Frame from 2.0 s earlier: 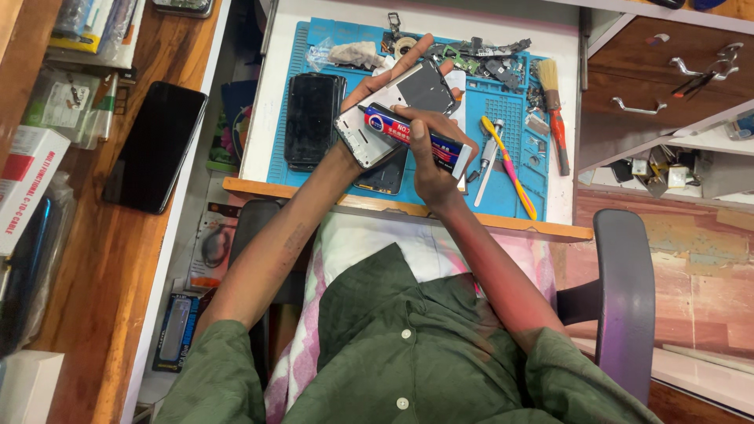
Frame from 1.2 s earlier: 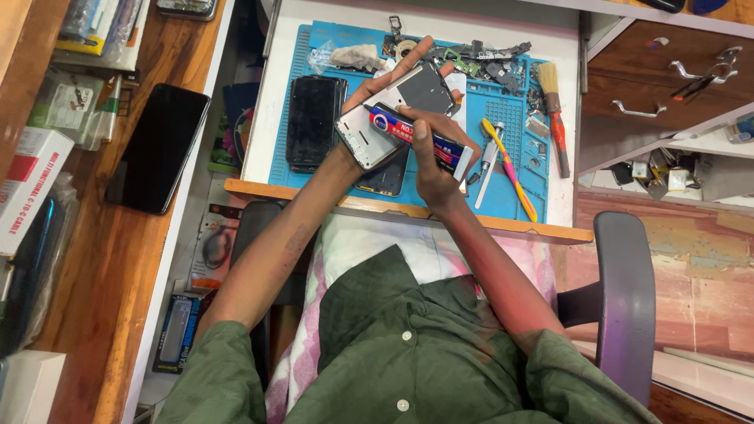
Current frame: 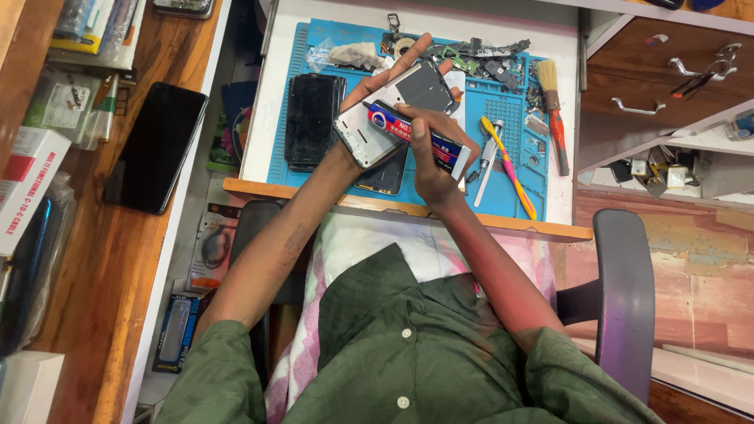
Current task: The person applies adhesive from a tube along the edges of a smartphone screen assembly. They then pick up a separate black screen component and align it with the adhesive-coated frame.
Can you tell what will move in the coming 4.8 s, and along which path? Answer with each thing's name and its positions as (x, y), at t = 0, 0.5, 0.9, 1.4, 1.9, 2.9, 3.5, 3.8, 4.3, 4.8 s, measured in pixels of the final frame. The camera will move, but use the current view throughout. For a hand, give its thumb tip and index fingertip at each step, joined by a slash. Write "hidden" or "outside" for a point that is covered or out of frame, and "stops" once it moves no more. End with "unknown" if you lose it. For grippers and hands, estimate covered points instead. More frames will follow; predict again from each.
blue and red adhesive tube: (417, 137) (422, 135) (422, 134) (426, 133) (422, 135) (428, 132) (431, 131) (434, 130) (440, 125) (435, 129)
right hand: (416, 121)/(407, 110) (421, 119)/(411, 110) (423, 117)/(413, 109) (426, 115)/(417, 106) (422, 118)/(412, 109) (428, 114)/(419, 103) (432, 111)/(423, 102) (434, 110)/(425, 99) stops

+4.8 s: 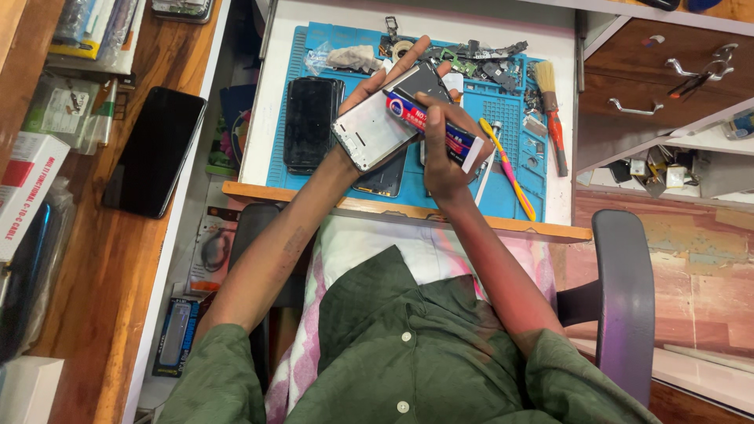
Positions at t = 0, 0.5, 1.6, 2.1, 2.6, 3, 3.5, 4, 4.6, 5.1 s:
blue and red adhesive tube: (432, 130) (433, 130) (437, 128) (443, 125) stops
right hand: (433, 109)/(425, 98) (432, 109)/(425, 100) (438, 107)/(429, 96) (442, 106)/(432, 94) (442, 105)/(434, 94) (446, 103)/(435, 91) stops

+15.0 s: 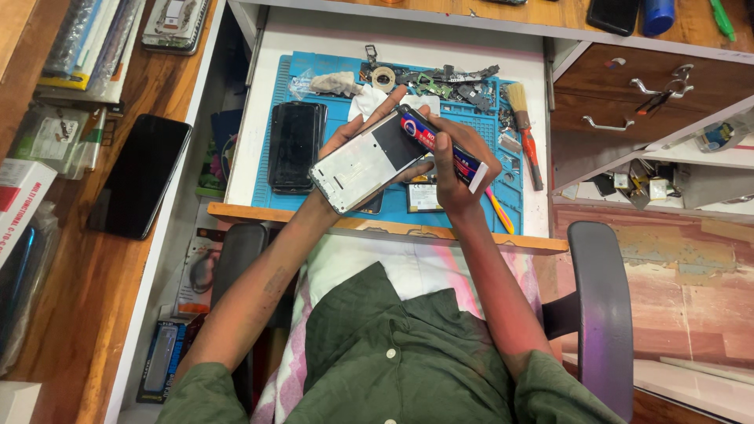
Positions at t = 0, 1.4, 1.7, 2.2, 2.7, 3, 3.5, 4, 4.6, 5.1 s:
left hand: (355, 111)/(404, 87) (355, 112)/(403, 86) (357, 113)/(404, 87) (357, 113)/(405, 87) (358, 115)/(403, 88) (360, 116)/(403, 87) (363, 126)/(402, 85) (367, 138)/(396, 85) stops
right hand: (439, 133)/(435, 120) (441, 132)/(437, 118) (440, 132)/(437, 118) (447, 128)/(443, 115) (446, 128)/(442, 114) (447, 128)/(443, 114) (450, 127)/(444, 114) stops

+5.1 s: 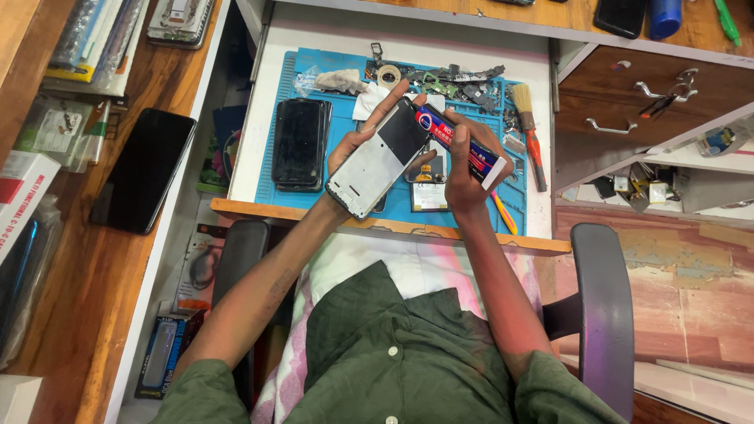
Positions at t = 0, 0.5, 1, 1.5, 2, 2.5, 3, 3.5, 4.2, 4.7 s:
silver and black smartphone frame: (379, 158) (373, 154) (376, 156) (380, 145) (396, 105) (374, 139) (372, 147) (370, 177) (345, 161) (356, 166)
blue and red adhesive tube: (459, 145) (464, 143) (461, 145) (464, 134) (489, 101) (458, 127) (458, 134) (464, 99) (387, 120) (394, 126)
left hand: (369, 133)/(405, 83) (361, 127)/(397, 77) (363, 130)/(400, 79) (364, 116)/(404, 65) (383, 73)/(428, 29) (360, 109)/(400, 60) (358, 119)/(399, 70) (349, 149)/(423, 107) (319, 142)/(385, 85) (330, 140)/(400, 91)
right hand: (459, 126)/(451, 115) (463, 126)/(455, 114) (459, 126)/(452, 114) (465, 113)/(456, 100) (493, 83)/(485, 67) (458, 110)/(450, 96) (460, 120)/(452, 104) (513, 100)/(461, 96) (459, 208)/(454, 192) (454, 194)/(444, 183)

